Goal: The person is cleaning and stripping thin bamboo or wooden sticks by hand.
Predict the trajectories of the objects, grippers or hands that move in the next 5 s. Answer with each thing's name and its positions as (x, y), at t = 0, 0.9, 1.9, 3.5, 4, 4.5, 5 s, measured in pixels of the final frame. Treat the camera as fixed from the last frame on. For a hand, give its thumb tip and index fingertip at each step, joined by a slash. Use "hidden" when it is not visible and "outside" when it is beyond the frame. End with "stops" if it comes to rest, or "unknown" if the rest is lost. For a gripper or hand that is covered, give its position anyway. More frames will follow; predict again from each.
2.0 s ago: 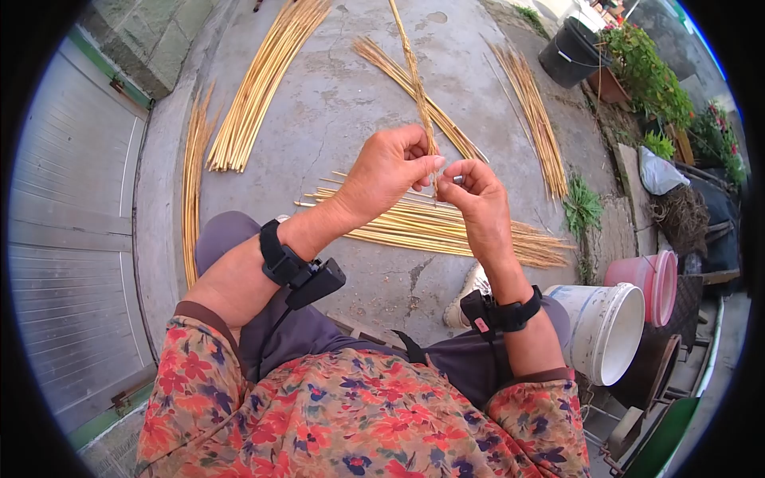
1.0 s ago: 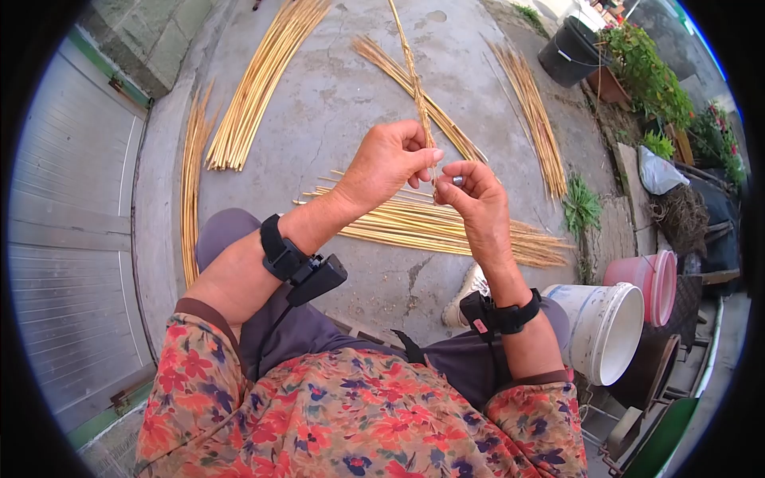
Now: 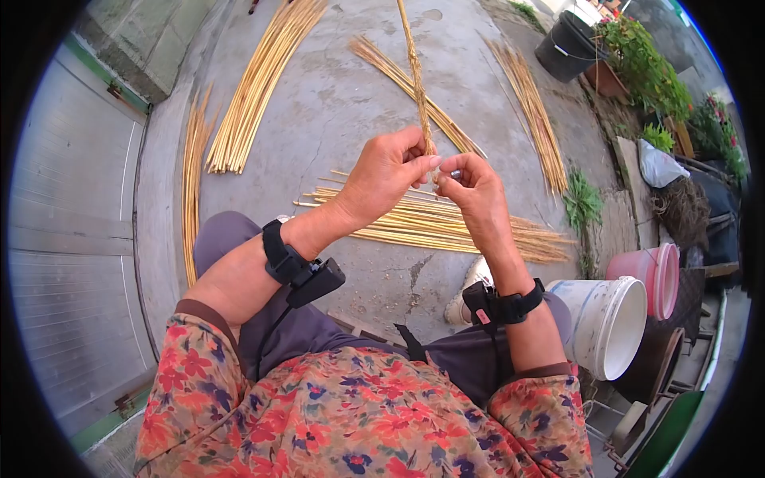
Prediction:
thin straw stalk with frayed husk: (418, 86) (503, 134) (504, 138) (514, 138) (513, 131) (529, 132) (527, 138)
left hand: (437, 161)/(431, 163) (453, 204)/(459, 221) (439, 224)/(441, 237) (429, 214)/(434, 224) (426, 214)/(427, 225) (420, 216)/(422, 225) (412, 215)/(431, 218)
right hand: (440, 176)/(443, 170) (490, 148)/(472, 145) (487, 150)/(481, 156) (502, 144)/(495, 149) (496, 142)/(487, 146) (499, 147)/(490, 147) (515, 142)/(503, 144)

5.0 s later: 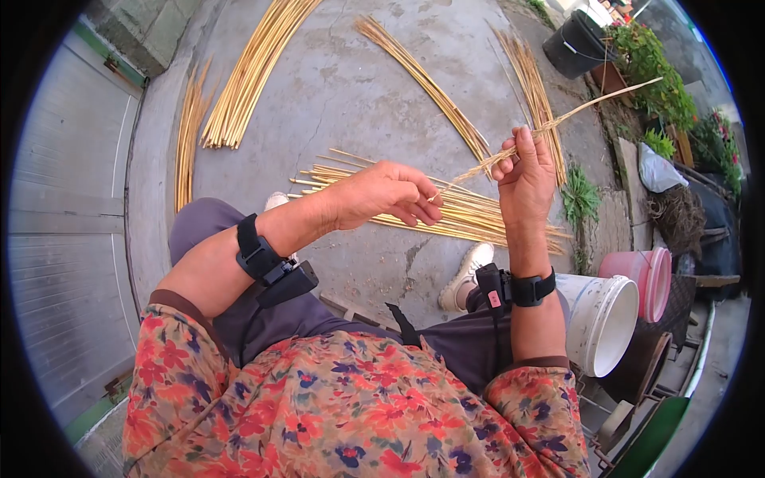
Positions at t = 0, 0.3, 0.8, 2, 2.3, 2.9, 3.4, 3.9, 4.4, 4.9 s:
thin straw stalk with frayed husk: (541, 129) (533, 126) (531, 125) (576, 145) (561, 144) (547, 135) (572, 141) (559, 143) stops
left hand: (420, 198)/(439, 202) (437, 195)/(441, 208) (432, 205)/(431, 217) (419, 216)/(415, 223) (421, 247)/(422, 241) (438, 190)/(442, 196) (427, 233)/(415, 240) (436, 201)/(442, 208) (433, 206)/(433, 215) (399, 272)/(395, 265)
right hand: (529, 132)/(516, 133) (519, 130)/(508, 135) (508, 134)/(500, 138) (552, 143)/(542, 145) (542, 146)/(532, 150) (530, 139)/(519, 142) (555, 141)/(545, 140) (542, 145)/(532, 145) (535, 146)/(523, 143) (537, 149)/(521, 145)

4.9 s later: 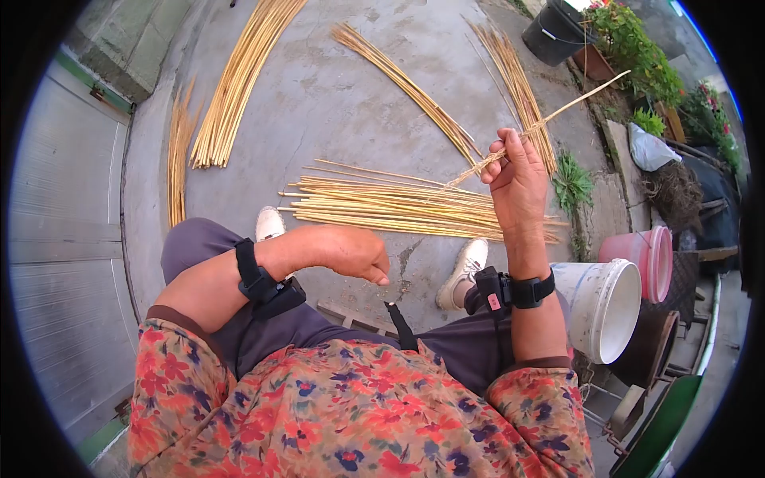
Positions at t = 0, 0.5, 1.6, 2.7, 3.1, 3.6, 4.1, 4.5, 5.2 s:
thin straw stalk with frayed husk: (533, 127) (401, 152) (370, 147) (398, 130) (408, 178) (377, 145) (405, 89) (400, 84) hidden
left hand: (383, 277)/(380, 271) (395, 160)/(398, 168) (374, 141)/(390, 145) (367, 169)/(379, 171) (340, 183)/(343, 182) (294, 156)/(297, 138) (347, 239)/(341, 232) (341, 211)/(340, 206) (332, 220)/(337, 205)
right hand: (507, 139)/(491, 138) (394, 196)/(391, 206) (382, 218)/(379, 228) (427, 193)/(426, 185) (449, 186)/(441, 173) (480, 215)/(480, 215) (457, 151)/(462, 154) (433, 113)/(432, 117) (406, 155)/(406, 154)

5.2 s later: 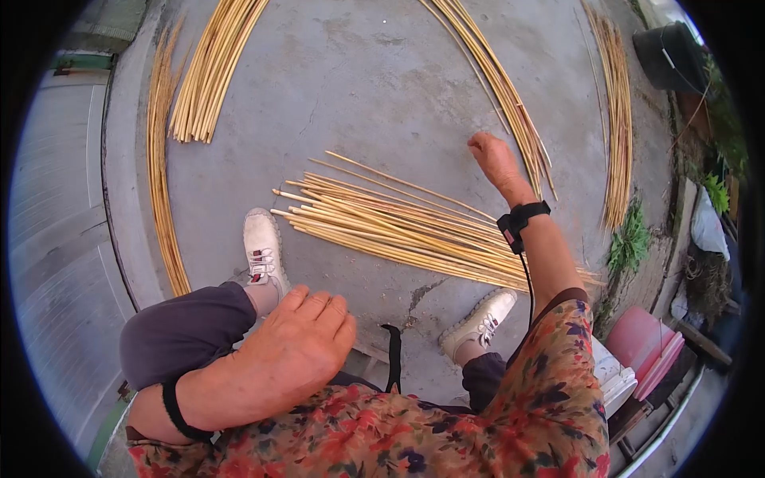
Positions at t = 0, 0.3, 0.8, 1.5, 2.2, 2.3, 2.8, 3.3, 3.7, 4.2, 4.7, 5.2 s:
slightly wavy pale straw stalk: (440, 195) (445, 198) (461, 212) (504, 452) (545, 458) (563, 465) outside outside (605, 456) (622, 429) (481, 423) (374, 450)
left hand: (325, 352)/(335, 326) (337, 357)/(350, 336) (342, 359)/(350, 348) (418, 475)/(440, 445) (455, 454)/(464, 434) (451, 456)/(461, 436) outside/(452, 466) (437, 449)/(428, 441) (400, 402)/(384, 387) (105, 205)/(132, 204) (341, 408)/(390, 335) (341, 396)/(382, 387)
right hand: (463, 160)/(462, 156) (441, 193)/(440, 190) (426, 194)/(424, 186) (711, 299)/(709, 286) (650, 320)/(638, 296) (662, 329)/(654, 298) (673, 370)/(679, 328) (682, 353)/(676, 328) (680, 336)/(674, 319) (675, 332)/(667, 322) (644, 331)/(640, 317) (568, 375)/(541, 366)

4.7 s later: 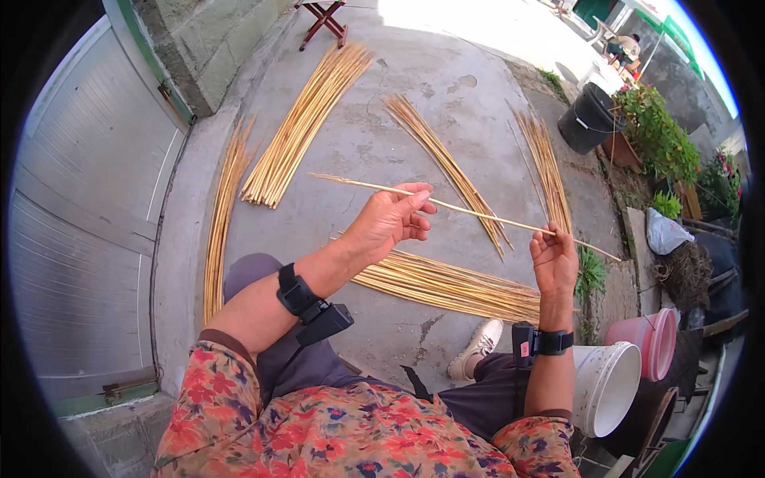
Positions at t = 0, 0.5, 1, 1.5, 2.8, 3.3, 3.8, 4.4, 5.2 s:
slightly wavy pale straw stalk: (466, 212) (439, 209) (450, 231) (457, 236) (459, 242) (409, 200) (467, 190) (452, 175) hidden
left hand: (423, 197)/(431, 195) (421, 200)/(432, 204) (430, 215)/(441, 217) (409, 207)/(421, 205) (374, 183)/(384, 193) (249, 124)/(259, 129) (408, 259)/(410, 258) (418, 264)/(415, 259) (411, 284)/(418, 268)
right hand: (559, 231)/(550, 226) (512, 239)/(503, 253) (478, 261)/(475, 256) (485, 260)/(484, 254) (478, 262)/(478, 252) (523, 271)/(523, 263) (508, 249)/(508, 254) (475, 206)/(479, 210) (432, 263)/(431, 262)

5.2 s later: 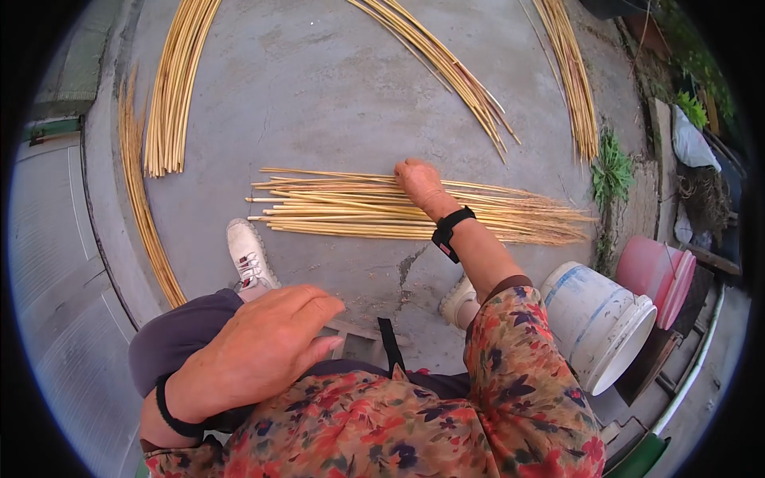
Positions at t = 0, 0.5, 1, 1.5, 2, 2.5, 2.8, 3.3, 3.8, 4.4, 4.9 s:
straight straw stalk with wispy tip: (406, 177) (405, 181) (455, 78) (512, 368) (526, 328) (508, 324) (483, 327) (489, 328) (527, 331) (485, 335) (497, 328)
left hand: (327, 348)/(334, 312) (332, 346)/(334, 315) (329, 321)/(327, 279) (411, 427)/(431, 406) (376, 360)/(403, 332) (370, 369)/(388, 328) (379, 368)/(393, 327) (366, 358)/(392, 332) (378, 349)/(392, 327) (386, 395)/(408, 374) (367, 396)/(390, 374)
right hand: (397, 176)/(396, 174) (392, 176)/(389, 175) (494, 65)/(477, 50) (680, 299)/(667, 261) (649, 268)/(612, 262) (640, 249)/(603, 237) (604, 266)/(555, 249) (598, 283)/(546, 268) (665, 297)/(624, 273) (632, 244)/(598, 219) (636, 229)/(619, 200)

